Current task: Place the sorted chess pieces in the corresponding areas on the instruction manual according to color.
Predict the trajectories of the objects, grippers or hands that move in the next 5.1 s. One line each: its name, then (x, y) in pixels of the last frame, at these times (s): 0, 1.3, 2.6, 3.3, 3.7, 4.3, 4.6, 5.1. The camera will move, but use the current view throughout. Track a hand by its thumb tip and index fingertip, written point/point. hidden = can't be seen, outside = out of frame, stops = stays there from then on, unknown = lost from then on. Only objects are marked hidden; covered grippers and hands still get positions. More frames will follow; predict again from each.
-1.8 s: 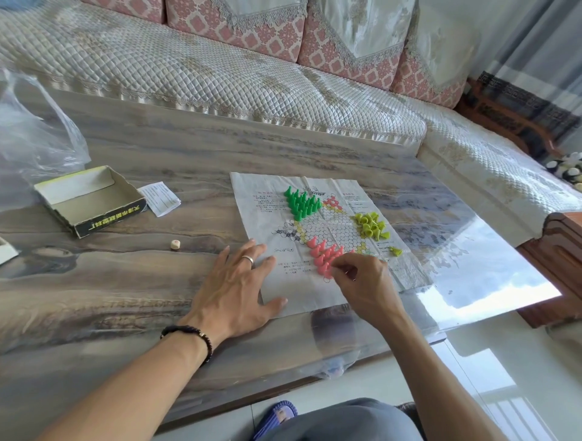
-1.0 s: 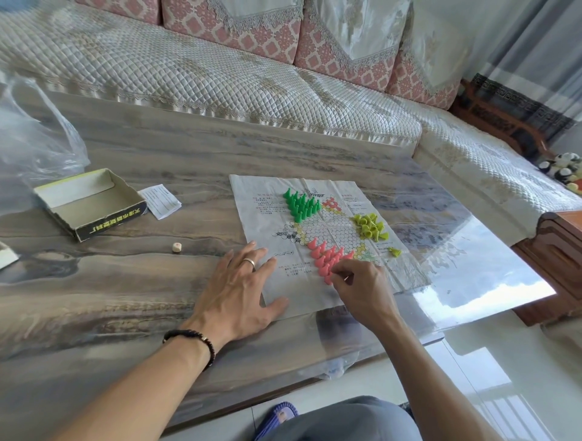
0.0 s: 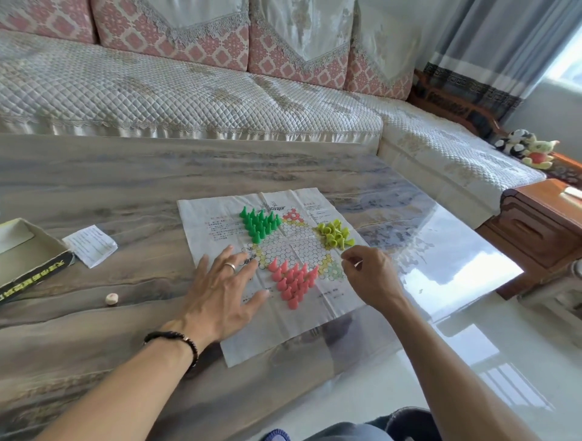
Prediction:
yellow cone game piece: hidden hidden hidden hidden hidden (336, 232) (326, 230) (319, 238)
right hand: (347, 260)/(342, 256) (318, 221)/(311, 222) (327, 211)/(321, 209) (323, 228)/(316, 229) (333, 220)/(325, 219) (327, 234)/(325, 233) (330, 230)/(327, 229) (318, 236)/(319, 237)

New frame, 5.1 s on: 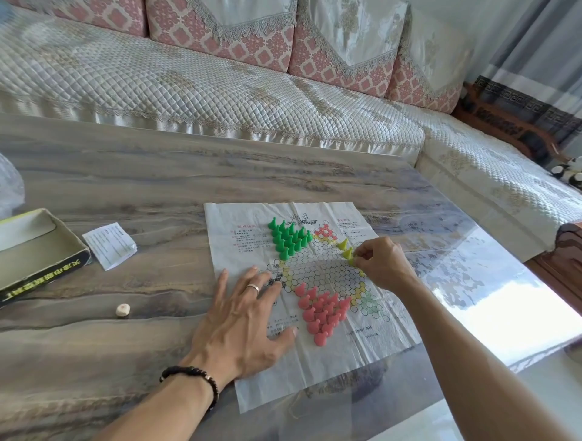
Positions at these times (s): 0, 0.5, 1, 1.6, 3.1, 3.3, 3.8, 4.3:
yellow cone game piece: hidden (383, 277) (383, 275) (359, 269) stops
yellow cone game piece: hidden hidden hidden hidden (383, 276) (380, 266) (366, 278) (363, 278)
right hand: (353, 259)/(353, 260) (386, 257)/(376, 256) (377, 275)/(371, 276) (357, 270)/(372, 271) (379, 278)/(384, 279) (377, 269)/(381, 267) (368, 280)/(366, 277) (382, 268)/(374, 264)

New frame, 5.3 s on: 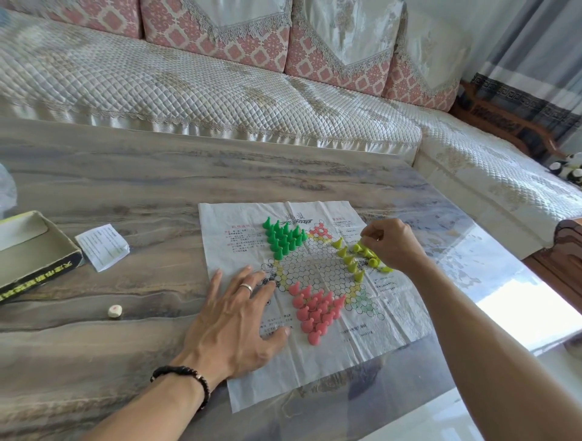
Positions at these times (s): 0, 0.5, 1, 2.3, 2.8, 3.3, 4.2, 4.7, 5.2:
yellow cone game piece: hidden hidden (368, 245) (354, 256) stops
yellow cone game piece: hidden hidden hidden hidden (370, 252) (370, 252) (364, 256) (359, 262) (358, 263)
right hand: (366, 239)/(362, 238) (353, 244)/(350, 242) (356, 250)/(357, 239) (358, 254)/(361, 259) (374, 255)/(368, 246) (366, 256)/(368, 249) (367, 256)/(366, 256) (364, 260)/(368, 265) (376, 259)/(370, 253)

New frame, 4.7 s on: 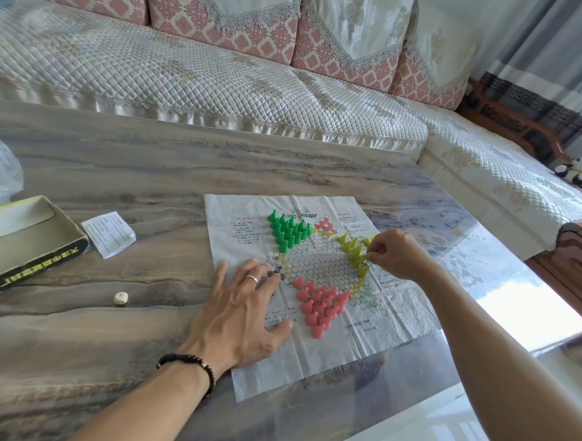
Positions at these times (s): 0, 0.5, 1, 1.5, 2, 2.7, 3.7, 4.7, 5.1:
yellow cone game piece: hidden hidden (384, 259) (381, 261) (376, 262) (367, 266) stops
yellow cone game piece: hidden hidden hidden hidden hidden hidden (378, 258) (362, 247) (363, 246)
right hand: (369, 256)/(372, 261) (380, 256)/(374, 250) (380, 265)/(382, 257) (397, 267)/(393, 265) (380, 256)/(380, 259) (398, 250)/(390, 251) (376, 265)/(380, 261) (369, 244)/(365, 244) (380, 241)/(373, 230)

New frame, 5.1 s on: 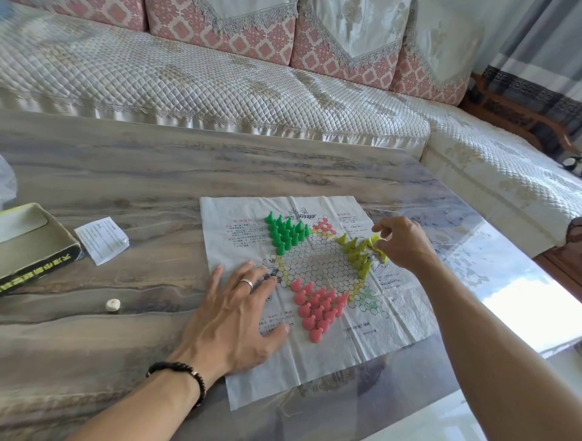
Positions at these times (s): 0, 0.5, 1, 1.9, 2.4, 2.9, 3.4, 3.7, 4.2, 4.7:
yellow cone game piece: (381, 257) (381, 257) (381, 257) (369, 253) stops
right hand: (380, 241)/(373, 230) (370, 242)/(368, 240) (390, 231)/(385, 233) (373, 252)/(371, 253) (399, 245)/(388, 243) (381, 255)/(380, 253) (384, 252)/(392, 245) (384, 257)/(382, 261) (371, 262)/(373, 262) (390, 252)/(391, 244)

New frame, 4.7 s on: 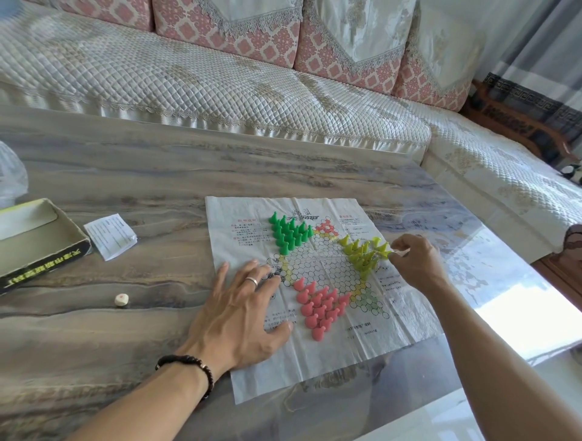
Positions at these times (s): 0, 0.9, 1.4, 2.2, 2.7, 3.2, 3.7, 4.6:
right hand: (391, 254)/(392, 247) (389, 241)/(383, 240) (379, 245)/(373, 245) (379, 239)/(373, 237) (398, 235)/(395, 226) (386, 256)/(384, 256) (382, 260)/(380, 255) (385, 254)/(380, 252)

